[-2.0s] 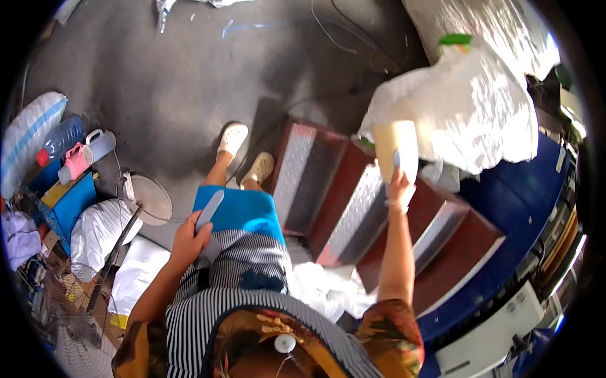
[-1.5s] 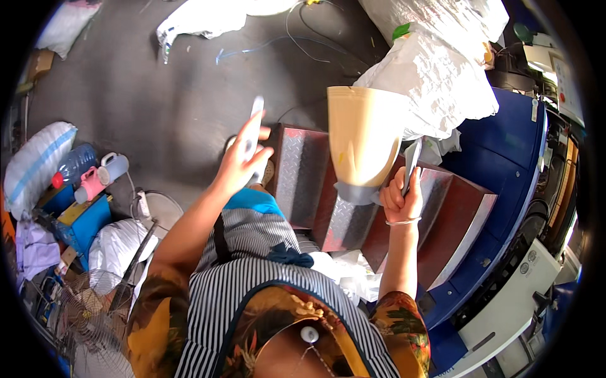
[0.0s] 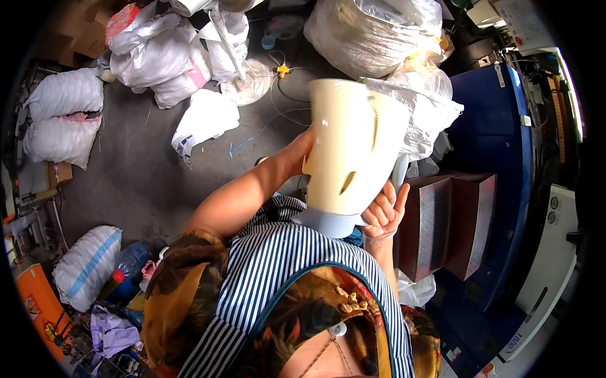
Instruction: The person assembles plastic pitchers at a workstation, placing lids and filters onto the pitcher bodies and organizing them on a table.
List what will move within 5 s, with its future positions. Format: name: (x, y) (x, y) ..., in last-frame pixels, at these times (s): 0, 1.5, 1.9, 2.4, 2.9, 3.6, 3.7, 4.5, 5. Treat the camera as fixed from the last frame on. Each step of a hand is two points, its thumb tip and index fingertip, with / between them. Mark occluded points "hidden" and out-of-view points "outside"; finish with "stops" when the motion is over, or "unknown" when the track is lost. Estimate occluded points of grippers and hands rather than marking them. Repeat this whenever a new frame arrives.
gray pitcher top with handle: hidden (399, 35) (383, 3) outside outside outside outside outside outside
cracked cream pitcher body: (350, 146) (417, 72) (453, 89) (457, 50) (436, 43) hidden hidden hidden hidden
gray pitcher top with handle: (333, 222) (459, 123) (473, 129) (480, 70) (450, 45) outside outside outside outside
left hand: (334, 122)/(351, 130) (404, 39)/(407, 49) (389, 1)/(394, 3) outside outside outside outside outside outside
right hand: (408, 183)/(393, 202) (440, 102)/(447, 105) (457, 112)/(453, 112) (467, 65)/(466, 70) (446, 48)/(447, 53) outside/(454, 5) outside/(452, 2) outside outside

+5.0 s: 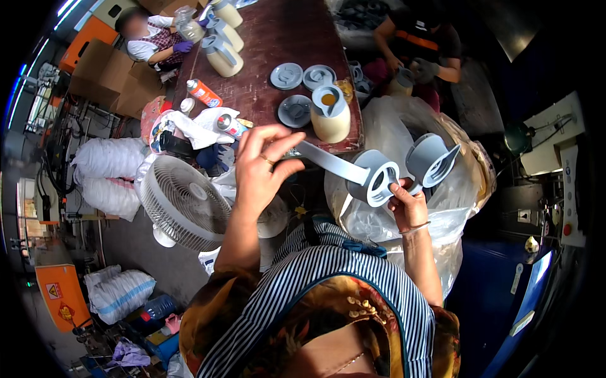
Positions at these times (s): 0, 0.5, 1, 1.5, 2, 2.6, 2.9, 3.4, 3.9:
gray pitcher top with handle: (365, 176) (377, 142) (295, 14) (327, 47) stops
gray pitcher top with handle: (431, 161) (458, 140) (443, 170) (425, 188) (421, 164) (255, 42) (243, 80) (312, 218) (286, 271)
cream pitcher body: (330, 123) (330, 123) (330, 123) (330, 123) (330, 123) (330, 123) (318, 135) (385, 229) (340, 276)
gray pitcher top with handle: (329, 100) (329, 100) (329, 100) (329, 100) (329, 100) (329, 100) (345, 125) (441, 257) (386, 306)
left hand: (301, 165)/(303, 136) (321, 144)/(323, 128) (288, 34)/(289, 34) (319, 61)/(323, 58) (318, 66)/(321, 67) (259, 66)/(263, 67) (254, 102)/(253, 104) (316, 247)/(320, 232) (296, 289)/(310, 277)
right hand: (393, 184)/(398, 183) (426, 155)/(414, 150) (415, 176)/(411, 179) (401, 197)/(397, 198) (390, 177)/(389, 180) (338, 84)/(328, 79) (370, 117)/(361, 106) (436, 263)/(424, 267) (384, 315)/(386, 308)

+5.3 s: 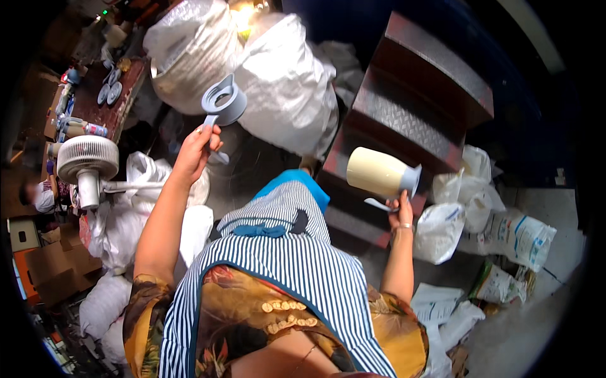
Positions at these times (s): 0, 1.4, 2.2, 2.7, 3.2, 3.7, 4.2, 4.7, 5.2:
gray pitcher top with handle: (223, 103) (287, 259) (301, 245) (320, 257) (328, 269) (328, 268) (328, 268) (325, 257) (299, 258)
cream pitcher body: (375, 173) (347, 76) (331, 53) (292, 157) (233, 51) (280, 25) (289, 24) (283, 171) (283, 171)
gray pitcher top with handle: (409, 181) (360, 98) (367, 32) (325, 171) (252, 40) (298, 20) (321, 10) (326, 112) (332, 163)
left hand: (206, 125)/(216, 131) (292, 271)/(299, 270) (307, 256)/(314, 253) (335, 270)/(340, 264) (344, 281)/(346, 274) (344, 281)/(346, 275) (345, 283)/(347, 275) (342, 270)/(345, 263) (322, 259)/(321, 256)
right hand: (403, 191)/(401, 193) (378, 100)/(376, 93) (380, 44)/(383, 56) (343, 161)/(338, 155) (302, 101)/(295, 93) (315, 89)/(309, 82) (319, 109)/(300, 102) (338, 118)/(329, 115) (350, 190)/(347, 187)

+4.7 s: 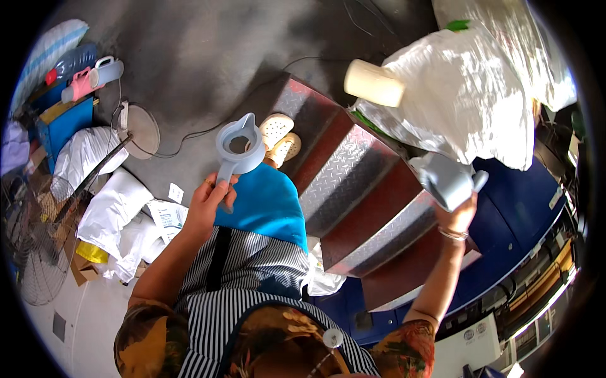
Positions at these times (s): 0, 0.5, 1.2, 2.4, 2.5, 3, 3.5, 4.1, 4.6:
gray pitcher top with handle: (239, 148) (240, 119) (213, 29) hidden hidden hidden hidden hidden hidden
cream pitcher body: (374, 83) (374, 83) (323, 65) (544, 153) (539, 148) (530, 125) (531, 108) hidden hidden
gray pitcher top with handle: (447, 182) (385, 172) (295, 61) (534, 189) (530, 184) (527, 150) (533, 137) hidden hidden
left hand: (223, 183)/(233, 182) (244, 166)/(246, 160) (201, 45)/(202, 45) unknown
right hand: (432, 188)/(440, 181) (345, 191)/(348, 183) (301, 72)/(304, 73) (534, 156)/(530, 155) (530, 149)/(526, 150) (525, 125)/(522, 131) (528, 119)/(524, 125) unknown

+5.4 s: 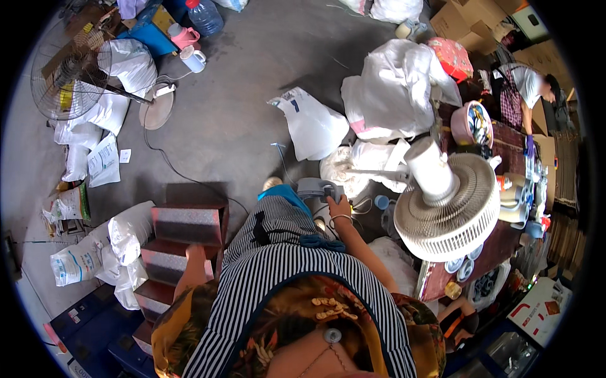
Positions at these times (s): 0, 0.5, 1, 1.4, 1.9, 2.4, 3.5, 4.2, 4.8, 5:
gray pitcher top with handle: (317, 192) (326, 170) (320, 86) (365, 22) (441, 56) (488, 94) (442, 227) (526, 230) (460, 137) (443, 150)
gray pitcher top with handle: (312, 186) (322, 166) (313, 81) (357, 15) (444, 54) (493, 98) (442, 219) (518, 223) (460, 135) (443, 147)
left hand: (194, 235)/(197, 234) (179, 73)/(182, 74) (265, 28)/(269, 27) (242, 16)/(240, 18) outside (423, 29)/(418, 25) (502, 139)/(502, 143) (461, 81)/(464, 85) (470, 84)/(472, 86) (472, 83)/(474, 85)
right hand: (325, 197)/(337, 195) (334, 168)/(333, 171) (332, 78)/(333, 84) (361, 24)/(361, 29) (427, 46)/(428, 50) (481, 83)/(479, 85) (442, 221)/(437, 219) (521, 204)/(519, 215) (460, 134)/(458, 137) (443, 149)/(442, 153)

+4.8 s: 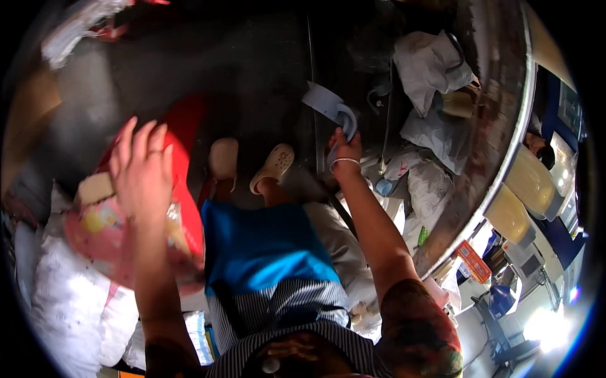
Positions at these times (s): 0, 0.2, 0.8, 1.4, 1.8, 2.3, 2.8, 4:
gray pitcher top with handle: (334, 110) (339, 118) (356, 122) (374, 90) (354, 82) (374, 113) (408, 101) (485, 110)
gray pitcher top with handle: (324, 100) (329, 111) (346, 115) (369, 83) (348, 75) (369, 106) (411, 90) (489, 101)
gray pitcher top with handle: (380, 95) (380, 95) (380, 95) (380, 95) (384, 85) (378, 113) (409, 109) (485, 114)
left hand: (165, 147)/(158, 128) (164, 162)/(160, 138) (162, 163)/(155, 146) (137, 176)/(122, 167) unknown
right hand: (337, 128)/(341, 129) (341, 128)/(348, 130) (360, 135)/(366, 134) (365, 101)/(368, 104) (366, 95)/(378, 94) (366, 122)/(375, 112) (397, 113)/(416, 109) (480, 116)/(490, 123)

